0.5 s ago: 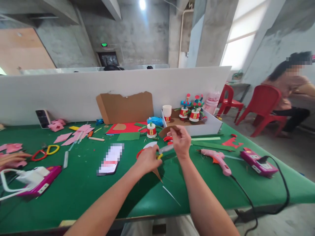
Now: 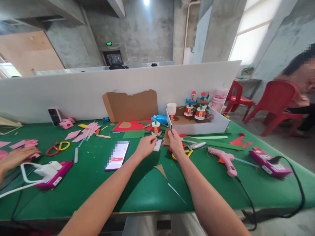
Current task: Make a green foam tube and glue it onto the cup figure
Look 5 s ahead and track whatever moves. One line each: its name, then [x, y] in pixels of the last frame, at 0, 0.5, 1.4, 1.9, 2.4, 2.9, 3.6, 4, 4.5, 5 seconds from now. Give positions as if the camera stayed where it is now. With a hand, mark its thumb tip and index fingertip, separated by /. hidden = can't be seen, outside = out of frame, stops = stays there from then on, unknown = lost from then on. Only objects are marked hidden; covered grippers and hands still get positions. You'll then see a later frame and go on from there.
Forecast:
brown paper strip: [167, 137] [160, 142] [161, 137] [150, 141] [151, 142] [146, 148] [166, 131] [165, 131] [167, 130] [170, 128]
fan-shaped brown and white paper piece: [157, 145] [153, 139] [144, 143] stops
red and white cup figure with striped arms: [156, 128] [156, 128] [156, 128] [156, 128] [156, 128] [156, 129] [141, 137] [142, 140] [143, 128] [157, 128]
left hand: [157, 142]/[159, 145] [149, 144]/[152, 143] [139, 140]/[140, 139] [153, 139]/[150, 144] [152, 130]/[154, 138] [158, 130]/[155, 121] [143, 137]/[139, 127] [143, 140]/[141, 130] [145, 128]/[139, 120] [160, 126]/[154, 119]
right hand: [170, 131]/[167, 133] [161, 135]/[162, 140] [159, 138]/[161, 138] [151, 144]/[153, 146] [151, 145]/[152, 150] [148, 151]/[150, 158] [164, 132]/[164, 138] [163, 133]/[163, 139] [165, 132]/[165, 137] [169, 130]/[167, 136]

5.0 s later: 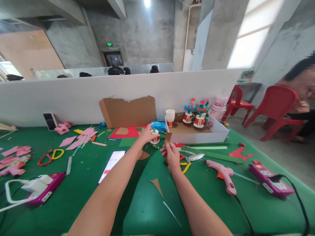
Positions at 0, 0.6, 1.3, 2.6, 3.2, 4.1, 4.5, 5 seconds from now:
brown paper strip: [167, 139] [162, 142] [158, 143] [149, 148] [147, 147] [135, 139] [133, 140] [135, 141]
fan-shaped brown and white paper piece: [144, 155] [142, 155] [125, 129] stops
left hand: [157, 134]/[151, 126] [137, 160]/[139, 151] [130, 133]/[127, 134] [153, 150]/[150, 155] [152, 150]/[150, 152] unknown
right hand: [166, 142]/[164, 147] [161, 144]/[160, 149] [156, 147]/[157, 152] [150, 152]/[152, 155] [148, 153]/[150, 158] [139, 145]/[138, 150] [137, 147]/[135, 152] [139, 148]/[136, 153]

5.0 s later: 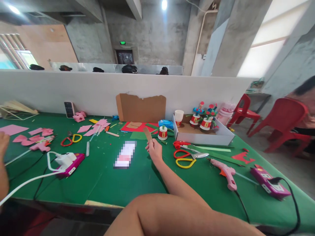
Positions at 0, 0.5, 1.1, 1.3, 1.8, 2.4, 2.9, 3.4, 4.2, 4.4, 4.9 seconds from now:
brown paper strip: [148, 134] [165, 137] [153, 141] [155, 142] [155, 141] [156, 142] [158, 143] stops
right hand: [150, 140]/[147, 145] [166, 140]/[164, 146] [157, 147]/[157, 152] [159, 148]/[158, 152] [159, 147]/[160, 150] [159, 147]/[159, 151] [162, 147]/[162, 150] [160, 148]/[162, 151] [161, 145]/[162, 146] stops

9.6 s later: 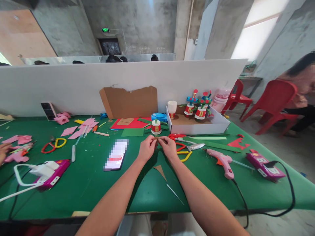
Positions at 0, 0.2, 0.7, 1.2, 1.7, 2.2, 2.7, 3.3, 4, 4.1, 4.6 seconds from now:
brown paper strip: [156, 138] [156, 138] [158, 139] [156, 140] [158, 141] [160, 141] [155, 142] [155, 139] [154, 148] [154, 149] [154, 142]

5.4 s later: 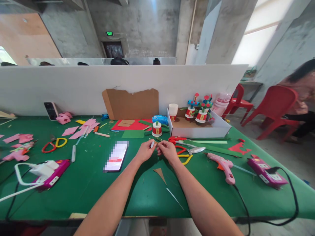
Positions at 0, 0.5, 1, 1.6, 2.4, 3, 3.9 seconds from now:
left hand: [156, 144]/[155, 148] [154, 142]/[153, 146] [155, 143]/[154, 147] [157, 152]/[152, 154] [153, 140]/[150, 147] [155, 143]/[151, 149] [154, 143]/[151, 149]
right hand: [157, 143]/[158, 146] [154, 144]/[156, 147] [155, 145]/[157, 148] [156, 147]/[153, 140] [156, 143]/[157, 142] [156, 144]/[158, 146] [152, 148]/[154, 151]

